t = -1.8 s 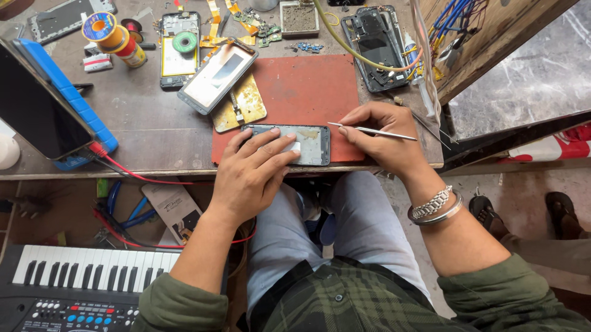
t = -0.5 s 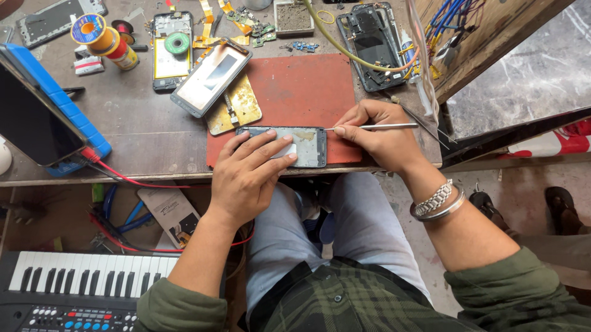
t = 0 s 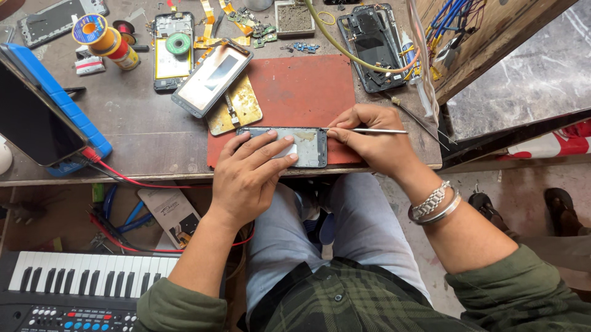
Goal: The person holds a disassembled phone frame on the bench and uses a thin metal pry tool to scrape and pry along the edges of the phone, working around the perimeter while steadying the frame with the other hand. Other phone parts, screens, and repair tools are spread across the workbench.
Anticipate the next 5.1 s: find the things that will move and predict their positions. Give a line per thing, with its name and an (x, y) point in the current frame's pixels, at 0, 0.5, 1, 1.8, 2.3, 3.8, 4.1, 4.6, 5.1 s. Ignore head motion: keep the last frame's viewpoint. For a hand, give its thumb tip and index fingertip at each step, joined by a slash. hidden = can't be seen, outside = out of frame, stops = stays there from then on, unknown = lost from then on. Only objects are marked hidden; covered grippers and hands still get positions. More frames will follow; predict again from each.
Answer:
thin metal pry tool: (364, 130) (364, 130) (371, 129) (368, 129) (358, 128) (360, 140) (362, 136) (358, 137) (355, 117)

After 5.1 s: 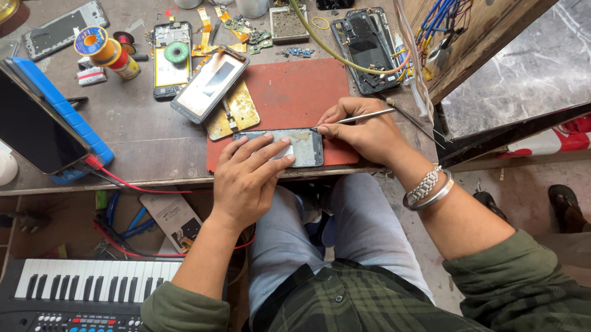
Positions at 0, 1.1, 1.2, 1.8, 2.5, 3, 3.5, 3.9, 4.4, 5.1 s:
thin metal pry tool: (353, 119) (401, 216) (395, 223) (366, 129) (355, 123) (350, 120) (367, 116) (363, 122) (361, 118) (363, 114)
right hand: (323, 130)/(331, 130) (367, 218)/(374, 217) (371, 223)/(361, 227) (338, 132)/(341, 127) (327, 129)/(333, 126) (324, 132)/(326, 127) (330, 125)/(340, 120) (329, 128)/(340, 126) (327, 130)/(331, 127) (326, 129)/(330, 126)

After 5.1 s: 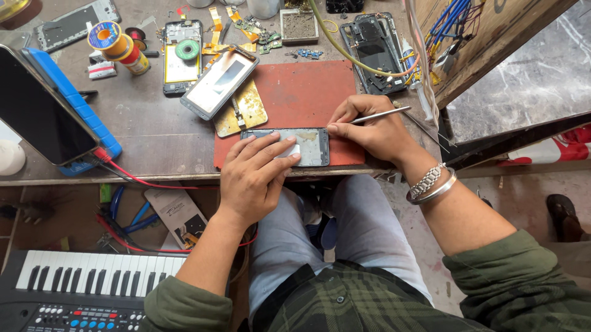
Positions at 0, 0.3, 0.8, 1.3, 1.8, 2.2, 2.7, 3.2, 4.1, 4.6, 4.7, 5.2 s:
disassembled phone frame with white sticker: (285, 148) (286, 148) (284, 148) (283, 148) (284, 148) (284, 148) (300, 154) (296, 155) (300, 156) stops
thin metal pry tool: (368, 117) (361, 122) (363, 122) (358, 120) (371, 112) (365, 124) (367, 124) (358, 134) (365, 123) (362, 124) (360, 123) (365, 124)
left hand: (284, 169)/(296, 157) (284, 170)/(297, 158) (283, 169)/(297, 157) (283, 169)/(295, 158) (282, 170)/(295, 158) (283, 170)/(296, 158) (309, 178)/(311, 155) (304, 180)/(302, 159) stops

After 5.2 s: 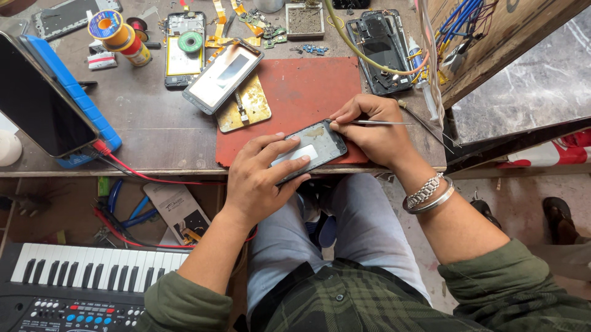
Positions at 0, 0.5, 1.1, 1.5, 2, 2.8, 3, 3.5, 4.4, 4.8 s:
disassembled phone frame with white sticker: (303, 153) (303, 153) (304, 153) (304, 152) (303, 153) (302, 153) (304, 153) (303, 152) (312, 168) (312, 167)
thin metal pry tool: (368, 123) (365, 123) (378, 116) (367, 124) (361, 120) (368, 118) (369, 121) (374, 117) (363, 139) (360, 142)
right hand: (334, 126)/(343, 126) (331, 127)/(336, 125) (339, 122)/(350, 118) (332, 124)/(341, 122) (331, 128)/(338, 125) (332, 128)/(340, 125) (333, 126)/(341, 124) (336, 120)/(343, 119) (340, 133)/(344, 132) (337, 138)/(342, 134)

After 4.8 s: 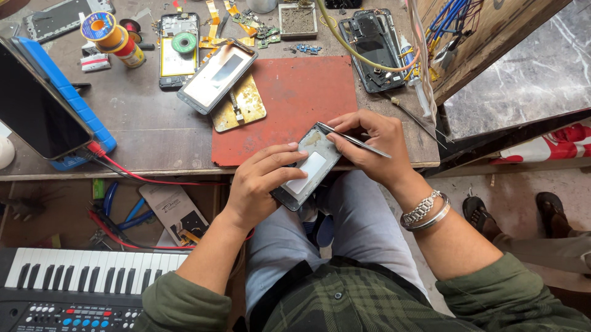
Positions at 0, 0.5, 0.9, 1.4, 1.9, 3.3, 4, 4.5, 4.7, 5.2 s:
thin metal pry tool: (355, 140) (358, 130) (359, 115) (359, 126) (361, 122) (357, 131) (360, 125) (354, 134) stops
right hand: (333, 136)/(337, 132) (333, 132)/(336, 130) (335, 124)/(351, 126) (336, 131)/(342, 126) (333, 127)/(339, 129) stops

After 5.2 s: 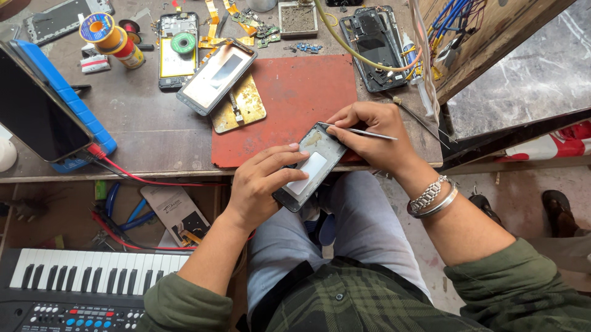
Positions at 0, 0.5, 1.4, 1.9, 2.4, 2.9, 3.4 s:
disassembled phone frame with white sticker: (309, 167) (310, 167) (311, 166) (308, 166) (294, 145) stops
thin metal pry tool: (358, 131) (362, 122) (370, 118) (343, 114) (339, 127) (349, 125) (396, 167)
left hand: (295, 183)/(302, 175) (295, 183)/(302, 176) (294, 182)/(301, 175) (293, 179)/(300, 171) (272, 165)/(279, 150) (275, 166)/(283, 149) (285, 173)/(282, 154)
right hand: (333, 130)/(338, 126) (332, 127)/(342, 128) (339, 117)/(347, 115) (319, 128)/(329, 122) (331, 123)/(327, 121) (326, 124)/(338, 122) (372, 172)/(364, 170)

